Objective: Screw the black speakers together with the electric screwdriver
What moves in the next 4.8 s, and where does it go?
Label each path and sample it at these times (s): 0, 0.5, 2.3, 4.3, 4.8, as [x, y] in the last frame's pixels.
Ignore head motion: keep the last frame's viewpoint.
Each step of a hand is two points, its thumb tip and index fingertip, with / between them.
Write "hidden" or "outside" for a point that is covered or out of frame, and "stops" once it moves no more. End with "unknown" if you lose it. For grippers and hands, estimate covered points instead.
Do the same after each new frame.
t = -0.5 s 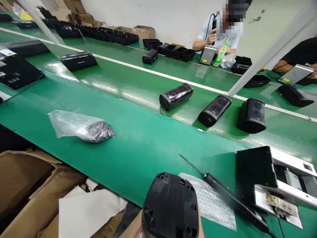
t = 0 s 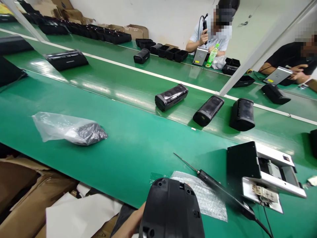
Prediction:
black speaker: hidden [170, 198] [177, 187] [188, 201] [182, 199]
black electric screwdriver: [225, 194] [225, 194] hidden outside outside

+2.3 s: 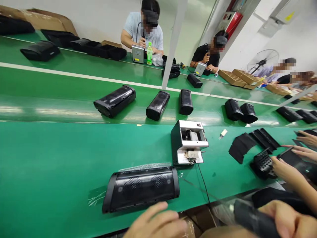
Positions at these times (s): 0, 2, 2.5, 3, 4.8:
black speaker: [141, 189] [152, 196] [146, 198] [146, 192] [147, 191]
black electric screwdriver: hidden [209, 167] [221, 165] [246, 143] [244, 172]

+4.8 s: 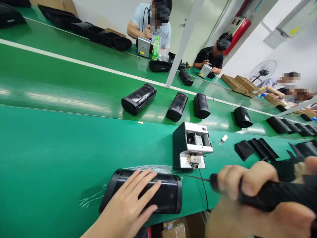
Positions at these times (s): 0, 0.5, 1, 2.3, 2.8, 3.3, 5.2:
black speaker: [142, 192] [144, 190] [145, 192] [138, 195] [141, 193] [143, 189] [150, 192]
black electric screwdriver: [272, 193] [260, 164] [172, 153] [120, 174] [148, 176] hidden hidden
left hand: [152, 196]/[161, 182] [126, 209]/[127, 168] [126, 219]/[121, 170] [131, 226]/[122, 171] [130, 222]/[123, 170] [126, 201]/[121, 168] [135, 223]/[124, 169]
right hand: [298, 201]/[277, 164] [242, 162]/[248, 152] unknown

